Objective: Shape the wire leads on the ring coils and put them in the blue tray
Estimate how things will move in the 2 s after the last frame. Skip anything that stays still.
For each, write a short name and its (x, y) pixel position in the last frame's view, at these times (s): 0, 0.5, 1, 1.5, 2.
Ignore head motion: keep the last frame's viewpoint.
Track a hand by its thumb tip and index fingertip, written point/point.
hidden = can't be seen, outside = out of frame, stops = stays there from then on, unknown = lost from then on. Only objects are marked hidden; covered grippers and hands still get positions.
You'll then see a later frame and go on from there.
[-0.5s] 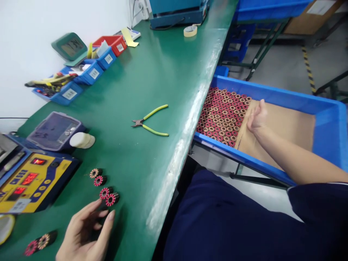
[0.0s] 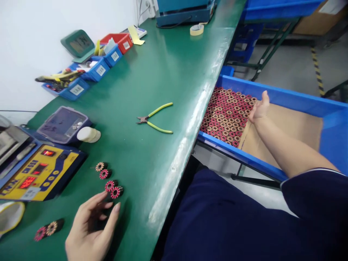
bunch of four ring coils: (108, 181) (108, 181) (114, 191) (123, 189) (118, 189)
left hand: (121, 204)/(106, 191) (119, 203)/(82, 192) (129, 201)/(90, 180) (125, 197)/(108, 183) (116, 203)/(97, 186)

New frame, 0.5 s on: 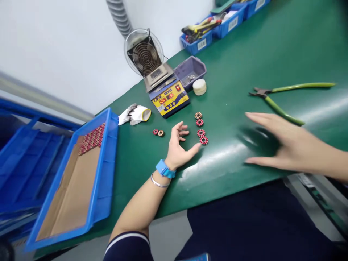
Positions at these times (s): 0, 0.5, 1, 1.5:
bunch of four ring coils: (201, 129) (202, 136) (206, 139) (204, 137)
left hand: (202, 146)/(184, 122) (207, 151)/(191, 118) (203, 146)/(196, 128) (200, 145)/(191, 125)

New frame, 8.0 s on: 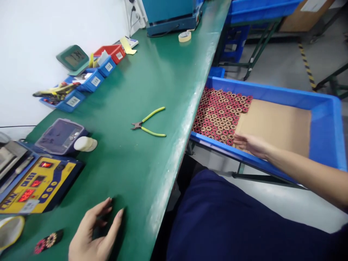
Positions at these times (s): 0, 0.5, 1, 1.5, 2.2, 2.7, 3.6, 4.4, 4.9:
copper ring coil with wire leads: (52, 240) (52, 240) (52, 240) (52, 240) outside (89, 226) (82, 221) (91, 217) (95, 214)
left hand: (122, 214)/(110, 203) (121, 212)/(109, 202) (122, 211)/(111, 202) (85, 214)/(64, 221) (34, 260)/outside (65, 238)/(84, 220) (54, 244)/(77, 221) (65, 237)/(86, 217) (69, 234)/(86, 217)
right hand: (232, 132)/(230, 136) (234, 132)/(232, 137) (237, 125)/(235, 129) unknown

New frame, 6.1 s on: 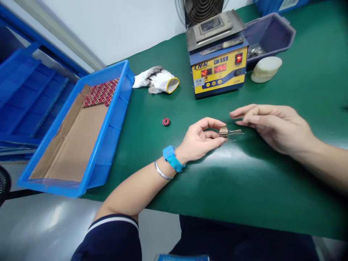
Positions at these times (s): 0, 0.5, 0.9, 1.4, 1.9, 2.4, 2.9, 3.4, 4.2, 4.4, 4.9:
right hand: (241, 120)/(243, 126) (235, 130)/(241, 133) (229, 136)/(228, 136) (231, 135)/(232, 135) (233, 137)/(234, 133) (232, 130)/(235, 135) (229, 133)/(232, 137) (229, 133)/(229, 134) (229, 132)/(230, 134) (232, 128)/(235, 131) (232, 134)/(224, 133)

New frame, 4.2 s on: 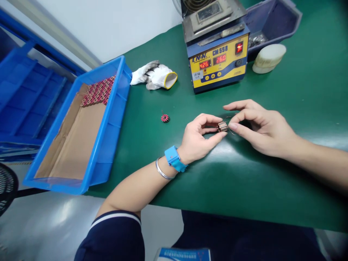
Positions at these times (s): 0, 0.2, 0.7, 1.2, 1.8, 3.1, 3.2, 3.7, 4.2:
copper ring coil with wire leads: (222, 127) (223, 126) (221, 124) (221, 125) (219, 135) (215, 139) (215, 138) (213, 136) (210, 131)
left hand: (236, 138)/(222, 123) (236, 136)/(222, 122) (234, 134)/(220, 120) (235, 136)/(220, 123) (231, 142)/(229, 130) (228, 142)/(225, 144) (229, 142)/(225, 144) (231, 139)/(225, 140) (224, 128)/(220, 132)
right hand: (229, 126)/(230, 129) (232, 122)/(235, 125) (233, 129)/(224, 128) (235, 129)/(225, 126) (234, 136)/(234, 138) (233, 140)/(233, 142) (233, 140)/(232, 142) (232, 137)/(231, 140) (230, 131)/(221, 132)

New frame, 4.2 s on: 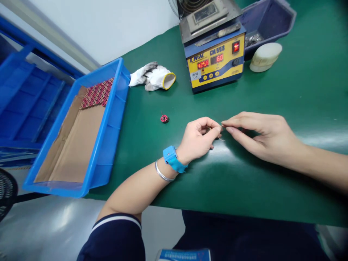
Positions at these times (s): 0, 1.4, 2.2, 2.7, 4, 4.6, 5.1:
copper ring coil with wire leads: (210, 130) (220, 136) (220, 138) (215, 143) hidden (209, 139) (215, 142)
left hand: (223, 127)/(220, 131) (225, 134)/(223, 137) (228, 135)/(223, 139) (228, 139)/(225, 147) (229, 142)/(223, 147) (231, 140)/(223, 145) (226, 141)/(226, 147)
right hand: (229, 129)/(221, 131) (232, 134)/(226, 134) (232, 139)/(230, 136) (227, 140)/(237, 145) (226, 136)/(235, 147) (231, 135)/(233, 144) (231, 136)/(238, 147)

